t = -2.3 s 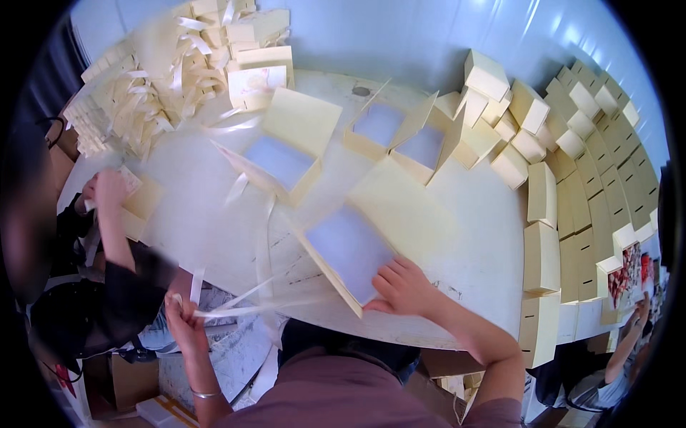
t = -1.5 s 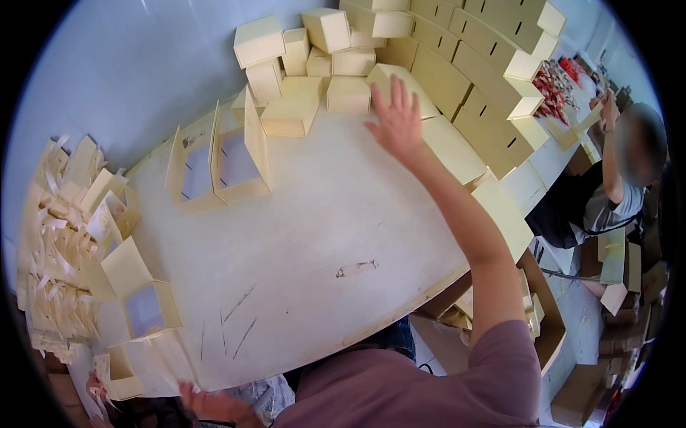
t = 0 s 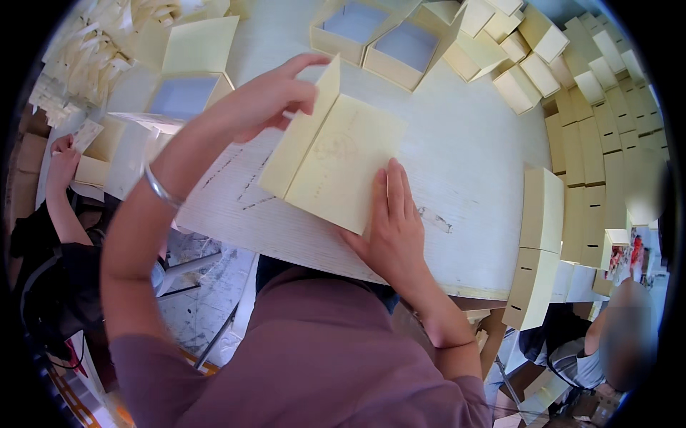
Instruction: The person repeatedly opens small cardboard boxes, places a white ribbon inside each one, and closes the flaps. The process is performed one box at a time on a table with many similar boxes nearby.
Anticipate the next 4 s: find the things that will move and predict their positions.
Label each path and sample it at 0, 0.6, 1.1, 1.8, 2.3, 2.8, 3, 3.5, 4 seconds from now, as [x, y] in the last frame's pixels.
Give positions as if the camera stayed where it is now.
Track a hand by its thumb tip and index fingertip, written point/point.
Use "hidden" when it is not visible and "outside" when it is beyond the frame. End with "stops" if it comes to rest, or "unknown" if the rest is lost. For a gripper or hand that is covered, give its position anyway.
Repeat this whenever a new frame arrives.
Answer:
cream cardboard gift box: [334, 160] [375, 160] [384, 151] [392, 138] [392, 138] [392, 138] [392, 138] [379, 153] [381, 151]
white satin ribbon: hidden [373, 160] [385, 131] [443, 105] [537, 107] [626, 127] [505, 115] [416, 206] [407, 218]
left hand: [325, 104]/[332, 79] [287, 137]/[304, 132] [318, 132]/[328, 125] [430, 132]/[434, 70] [398, 178]/[390, 175] [381, 231]/[380, 218] [389, 182]/[387, 146] [302, 153]/[313, 114] [288, 133]/[298, 122]
right hand: [340, 226]/[382, 173] [459, 215]/[427, 221] [389, 192]/[379, 164] [494, 70]/[466, 47] unknown

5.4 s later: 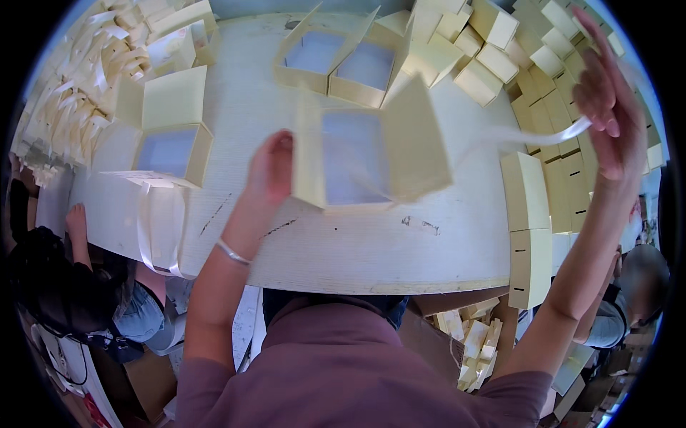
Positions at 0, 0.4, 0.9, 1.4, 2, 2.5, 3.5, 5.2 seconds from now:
cream cardboard gift box: [356, 156] [428, 191] [429, 191] [419, 190] [401, 187] [400, 187] [364, 188] [199, 89]
white satin ribbon: [498, 136] [428, 203] [515, 151] [436, 240] [425, 260] [423, 263] [210, 218] [166, 170]
cream cardboard gift box: [525, 190] [525, 190] [525, 190] [525, 190] [525, 190] [525, 190] [525, 190] [379, 192]
left hand: [284, 135]/[298, 136] [299, 143]/[303, 142] [383, 176]/[383, 123] [361, 163]/[360, 119] [326, 167]/[331, 148] [327, 167]/[332, 154] [134, 204]/[138, 217] [383, 207]/[381, 166]
right hand: [609, 57]/[563, 30] [444, 132]/[428, 139] [633, 107]/[617, 104] [433, 172]/[427, 189] [403, 213]/[412, 218] [384, 214]/[390, 218] [377, 246]/[398, 229] [420, 205]/[420, 179]

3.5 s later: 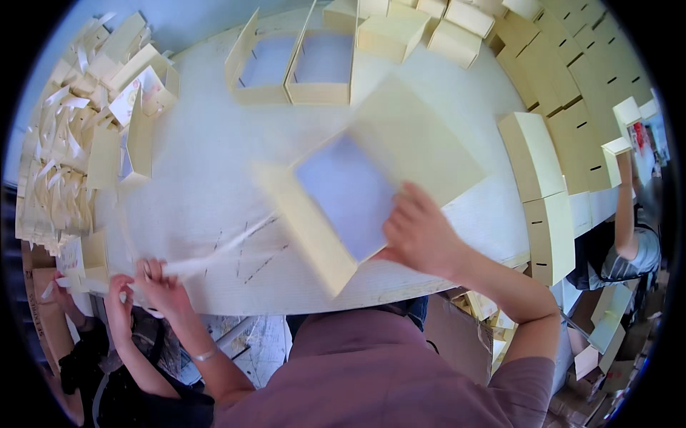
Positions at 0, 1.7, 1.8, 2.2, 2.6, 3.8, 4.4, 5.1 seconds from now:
cream cardboard gift box: [348, 198] [164, 137] stops
white satin ribbon: [214, 254] [153, 231] stops
cream cardboard gift box: [531, 156] [366, 199] [364, 199] [341, 206] [316, 216] [349, 203] [361, 204] [361, 204]
white satin ribbon: hidden hidden hidden hidden hidden [348, 203] [346, 178] [512, 169]
left hand: [139, 262]/[146, 273] [371, 216]/[358, 173] [370, 207]/[355, 164] [366, 178]/[357, 150] [322, 202]/[319, 141] [268, 159]/[280, 147] [340, 172]/[337, 118] [405, 129]/[417, 115]
right hand: [378, 253]/[397, 231] [416, 200]/[411, 170] [413, 201]/[408, 168] [373, 156]/[362, 129] [352, 174]/[348, 143] [428, 155]/[414, 141] [367, 171]/[372, 184] [497, 144]/[459, 115]

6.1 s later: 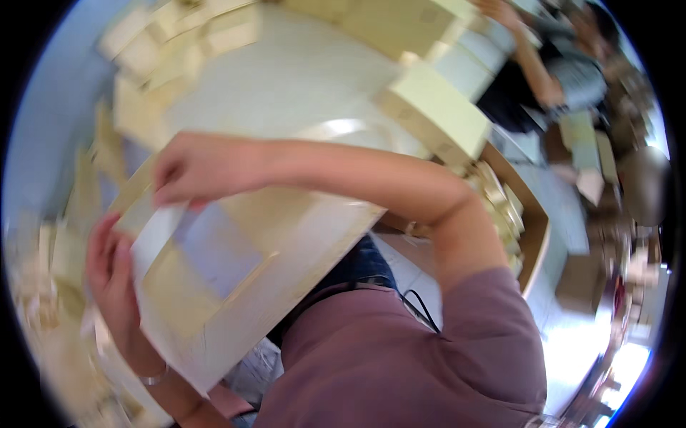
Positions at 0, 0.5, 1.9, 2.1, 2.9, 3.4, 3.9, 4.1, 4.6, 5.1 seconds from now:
cream cardboard gift box: [218, 248] [218, 248] [218, 248] [218, 248] [218, 248] [209, 229] [213, 227] [215, 226] [221, 220] [214, 250]
white satin ribbon: [311, 134] [265, 144] [255, 162] [254, 82] [198, 179] [203, 144] [206, 143] [204, 144] [202, 147] [186, 342]
left hand: [126, 241]/[120, 211] [113, 245]/[103, 233] [170, 262]/[171, 264] [158, 258]/[164, 256] [149, 267]/[150, 260] [212, 284]/[206, 269] [214, 281]/[208, 270] [212, 280]/[207, 270] [207, 275]/[204, 266] [153, 388]/[151, 380]
right hand: [160, 205]/[172, 207] [183, 222]/[196, 221] [215, 194]/[187, 188] outside [217, 229]/[229, 223] [247, 231]/[243, 235] [227, 245]/[231, 246] [228, 252]/[238, 247] [215, 261]/[218, 251] [273, 262]/[276, 244]

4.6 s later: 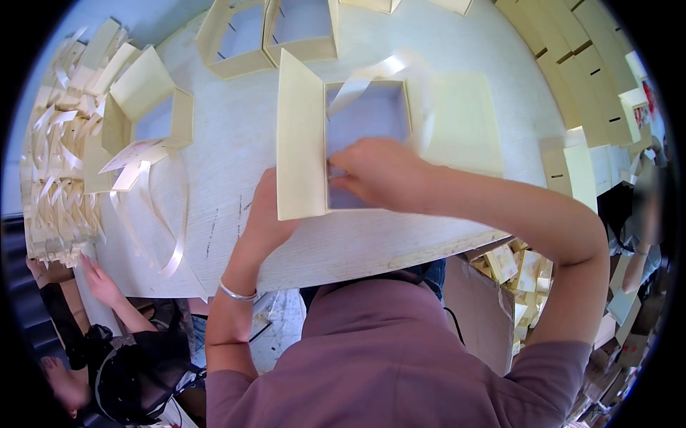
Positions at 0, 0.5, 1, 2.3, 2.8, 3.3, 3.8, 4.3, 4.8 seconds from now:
cream cardboard gift box: [367, 146] [342, 170] [216, 146] [189, 172] stops
white satin ribbon: [391, 66] [216, 235] [199, 249] [185, 261] stops
cream cardboard gift box: outside outside outside outside [404, 123] [382, 124] [378, 146] [377, 161] [379, 166]
left hand: [306, 188]/[307, 177] [147, 261]/[149, 251] [157, 293]/[160, 292] [160, 268]/[132, 264] [412, 180]/[401, 102] [379, 139]/[379, 96] [314, 131]/[327, 125] [308, 156]/[321, 143] [315, 161]/[328, 152]
right hand: [334, 181]/[341, 173] [391, 221]/[406, 207] [261, 180]/[269, 168] [392, 13]/outside [463, 76]/[450, 84] [416, 93]/[415, 82] [333, 101]/[354, 87] [327, 96]/[354, 98] [332, 85]/[362, 107]

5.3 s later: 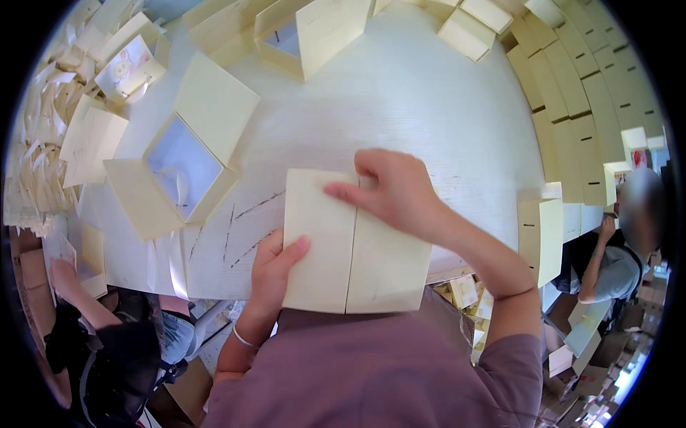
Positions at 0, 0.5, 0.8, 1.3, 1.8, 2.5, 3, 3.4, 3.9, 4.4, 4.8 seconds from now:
cream cardboard gift box: [362, 244] [351, 263] [347, 263] [330, 229] [316, 209] [337, 200] [343, 208] [340, 242] [334, 243] [331, 252] [330, 250]
left hand: [305, 238]/[317, 226] [305, 281]/[318, 269] [311, 284]/[324, 272] [280, 238]/[293, 223] [271, 206]/[282, 182] [325, 241]/[327, 247] [335, 270]/[331, 253] [282, 195]/[267, 174] [303, 192]/[289, 203] [306, 219]/[289, 227] [320, 270]/[318, 252]
right hand: [335, 192]/[378, 186] [334, 232]/[372, 220] [344, 242]/[386, 226] [333, 160]/[348, 151] [351, 265]/[339, 221] [359, 243]/[346, 215] [379, 245]/[369, 221] [373, 276]/[359, 258] [372, 276]/[368, 260] [350, 257]/[346, 210] [336, 259]/[332, 244]

